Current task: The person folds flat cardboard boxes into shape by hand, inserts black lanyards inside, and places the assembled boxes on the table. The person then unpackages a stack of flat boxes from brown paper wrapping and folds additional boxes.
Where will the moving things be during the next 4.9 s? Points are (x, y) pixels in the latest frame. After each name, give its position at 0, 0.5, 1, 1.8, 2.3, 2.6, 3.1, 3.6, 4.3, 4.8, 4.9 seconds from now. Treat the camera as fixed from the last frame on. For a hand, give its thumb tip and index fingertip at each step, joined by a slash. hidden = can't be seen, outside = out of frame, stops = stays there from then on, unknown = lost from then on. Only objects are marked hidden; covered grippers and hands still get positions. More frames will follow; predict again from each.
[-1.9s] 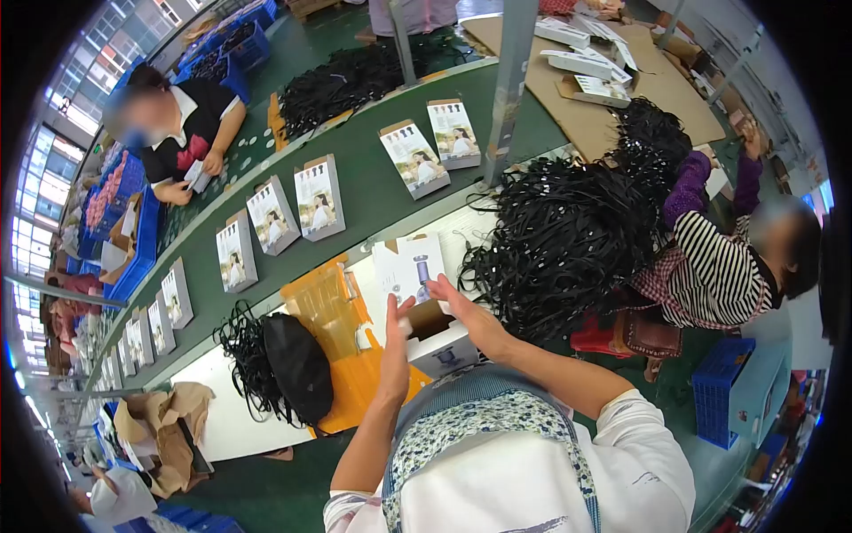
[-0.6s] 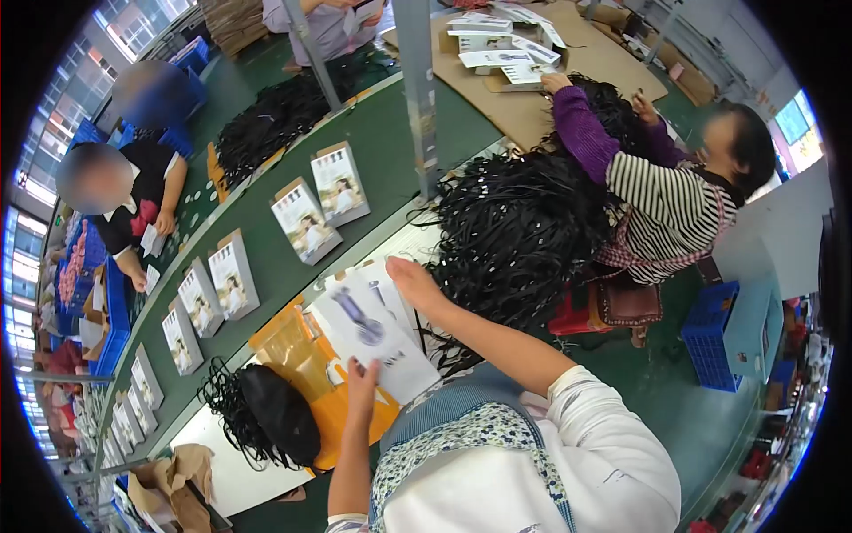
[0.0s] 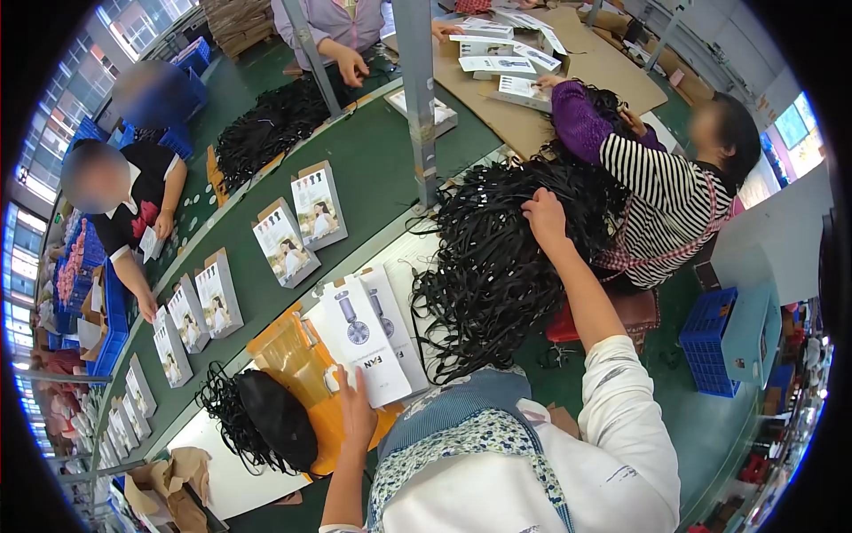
white fan box: (357, 341) (324, 337) (362, 375) (362, 375) (362, 375) (362, 375) (332, 379) (279, 318) (201, 298) stops
white fan box: (389, 320) (389, 320) (389, 320) (389, 320) (389, 320) (389, 320) (389, 320) (389, 320) (378, 339) (370, 356) (376, 365)
black lanyard: hidden (519, 213) (499, 254) (331, 409) (340, 370) (320, 369) (319, 369) hidden hidden hidden hidden
left hand: (364, 396)/(356, 368) (287, 352)/(287, 338) (320, 309)/(290, 294) (252, 394)/(278, 415) (327, 375)/(358, 390) (281, 351)/(291, 363) (309, 351)/(312, 362) (323, 370)/(297, 347) (344, 327)/(321, 315) (335, 335)/(330, 336) (333, 338)/(331, 339)
right hand: (529, 207)/(528, 204) (519, 209)/(524, 207) (497, 254)/(505, 250) (376, 434)/(377, 428) (345, 355)/(353, 357) (349, 351)/(341, 337) (355, 383)/(347, 378) (285, 316)/(274, 309) (396, 315)/(394, 299) (393, 317)/(398, 319) (398, 327)/(400, 337)

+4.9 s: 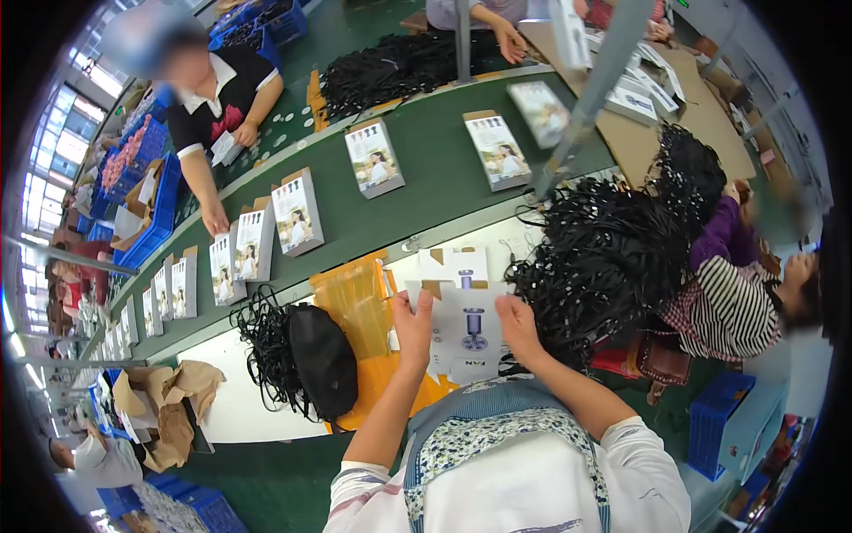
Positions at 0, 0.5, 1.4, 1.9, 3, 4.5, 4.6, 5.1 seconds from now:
white fan box: (462, 330) (478, 350) (486, 357) (491, 352) (480, 372) (475, 308) (474, 330) (423, 301)
left hand: (427, 293)/(418, 293) (436, 331)/(419, 289) (458, 343)/(443, 303) (471, 352)/(464, 316) (482, 396)/(448, 342) (449, 325)/(449, 289) (447, 333)/(446, 293) (420, 296)/(408, 290)
right hand: (497, 300)/(490, 310) (524, 367)/(504, 294) (501, 321)/(491, 286) (481, 344)/(460, 310) (490, 356)/(470, 347) (480, 286)/(463, 295) (481, 295)/(462, 310) (634, 231)/(641, 219)

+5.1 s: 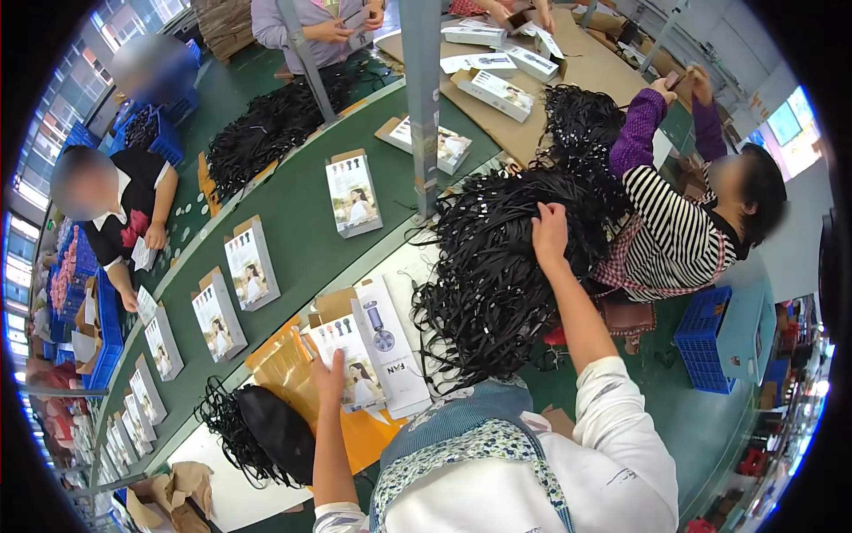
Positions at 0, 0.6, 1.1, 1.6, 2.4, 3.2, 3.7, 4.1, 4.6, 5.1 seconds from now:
white fan box: (346, 354) (337, 357) (337, 357) (337, 357) (327, 360) (232, 372) (249, 240) (274, 196) (255, 217) (217, 335)
white fan box: (390, 344) (390, 344) (390, 344) (390, 344) (390, 344) (390, 344) (390, 344) (390, 344) (390, 344) (365, 355)
black lanyard: (538, 216) (403, 330) (354, 386) (343, 440) (326, 386) (308, 377) hidden hidden hidden hidden
left hand: (340, 352)/(330, 348) (416, 383)/(364, 326) (327, 408)/(339, 416) (304, 407)/(321, 412) (319, 361)/(325, 371) (319, 370)/(309, 368) (347, 303)/(341, 294) (331, 220)/(341, 222) (309, 242)/(316, 251) (354, 330)/(327, 325)
right hand: (537, 218)/(542, 204) (383, 397)/(379, 392) (375, 367)/(369, 369) (377, 445)/(380, 426) (353, 353)/(348, 339) (347, 375)/(335, 375) (332, 231)/(322, 213) (392, 278)/(386, 264) (409, 331)/(403, 314) (393, 326)/(402, 304)

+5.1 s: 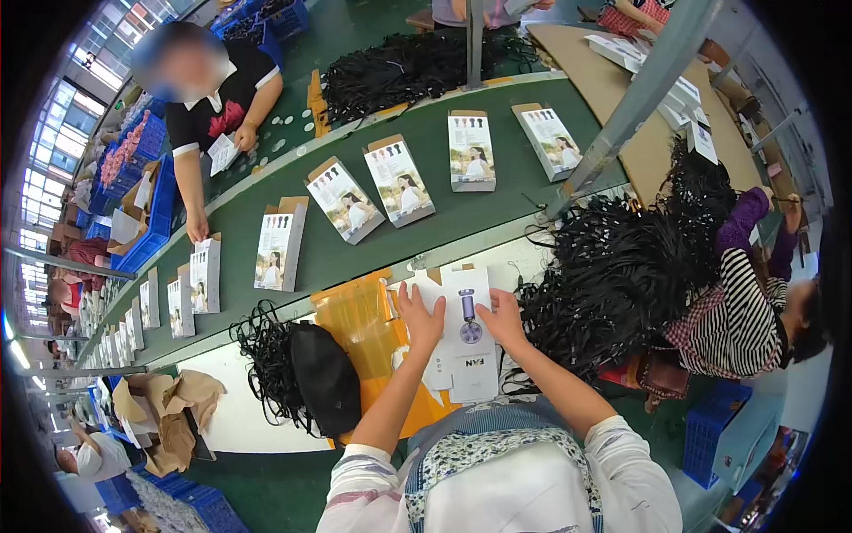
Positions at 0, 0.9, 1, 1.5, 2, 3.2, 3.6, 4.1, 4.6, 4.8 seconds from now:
white fan box: (459, 333) outside (497, 522) (512, 433) (503, 437) (477, 419) (435, 341) (435, 334) (434, 344) (434, 344)
black lanyard: hidden hidden hidden hidden hidden hidden hidden (623, 275) (504, 351) (469, 373)
left hand: (440, 299)/(413, 286) (463, 420)/(458, 353) (469, 421)/(452, 357) (439, 369)/(435, 346) (441, 386)/(431, 351) (475, 414)/(450, 368) (416, 342)/(425, 341) (430, 350)/(392, 335) (499, 401)/(480, 366) (446, 411)/(451, 410)
right hand: (480, 309)/(494, 290) (503, 397)/(519, 327) (491, 369)/(503, 325) (483, 359)/(479, 327) (471, 375)/(459, 345) (502, 358)/(473, 356) (557, 306)/(559, 293) (620, 277)/(623, 275) (462, 408)/(461, 401) (500, 335)/(497, 347)

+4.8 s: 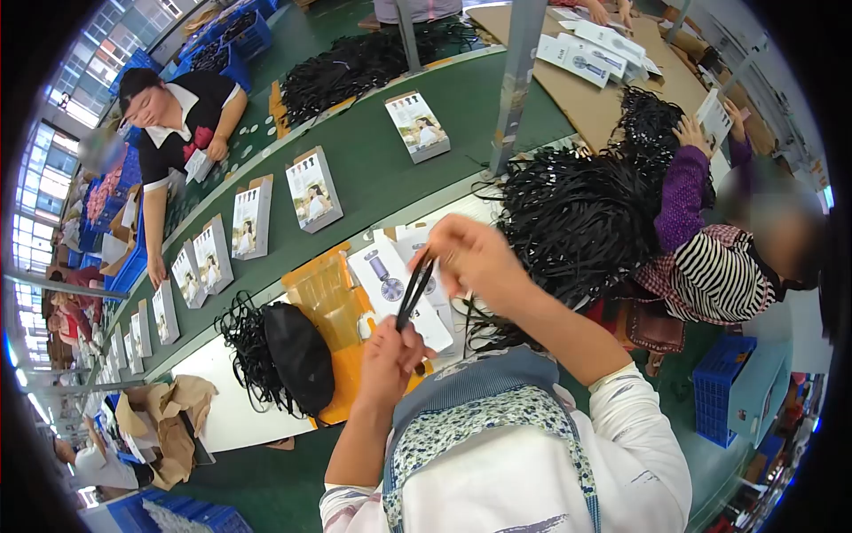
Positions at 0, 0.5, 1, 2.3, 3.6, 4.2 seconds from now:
white fan box: (395, 293) (395, 293) (395, 297) (372, 181) (276, 207) (276, 207)
white fan box: (423, 260) (423, 260) (423, 260) (423, 260) (422, 323) (428, 327)
black lanyard: (414, 293) (395, 335) (370, 347) hidden hidden hidden
left hand: (402, 342)/(408, 343) (369, 291)/(401, 312) (338, 313)/(349, 330) (376, 225)/(379, 230) (403, 293)/(390, 278) (413, 316)/(394, 283)
right hand: (431, 243)/(432, 258) (403, 374)/(415, 366) (439, 341)/(415, 330) (442, 157)/(430, 162) (459, 314)/(450, 285) (447, 307)/(458, 265)

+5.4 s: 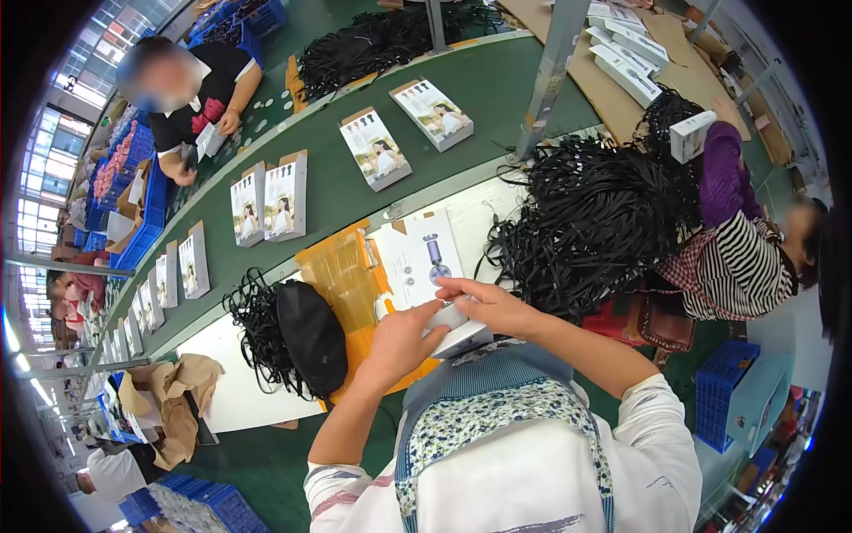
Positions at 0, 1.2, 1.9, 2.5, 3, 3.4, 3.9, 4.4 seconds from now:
white fan box: (453, 325) (406, 267) (393, 274) (393, 274) (390, 278) (380, 307) (391, 298) (344, 219)
black lanyard: hidden (557, 293) (434, 288) (378, 344) (369, 330) (342, 358) hidden hidden
left hand: (446, 337)/(435, 309) (433, 304)/(388, 284) (393, 297)/(408, 297) (326, 282)/(366, 288) (354, 316)/(359, 311) (300, 316)/(318, 346) (394, 315)/(341, 286) (346, 262)/(347, 254)
right hand: (457, 305)/(440, 285) (556, 295)/(565, 295) (474, 263)/(464, 265) (414, 389)/(419, 383) (451, 309)/(425, 290) (401, 303)/(401, 293) (409, 252)/(415, 247) (405, 188)/(404, 175)

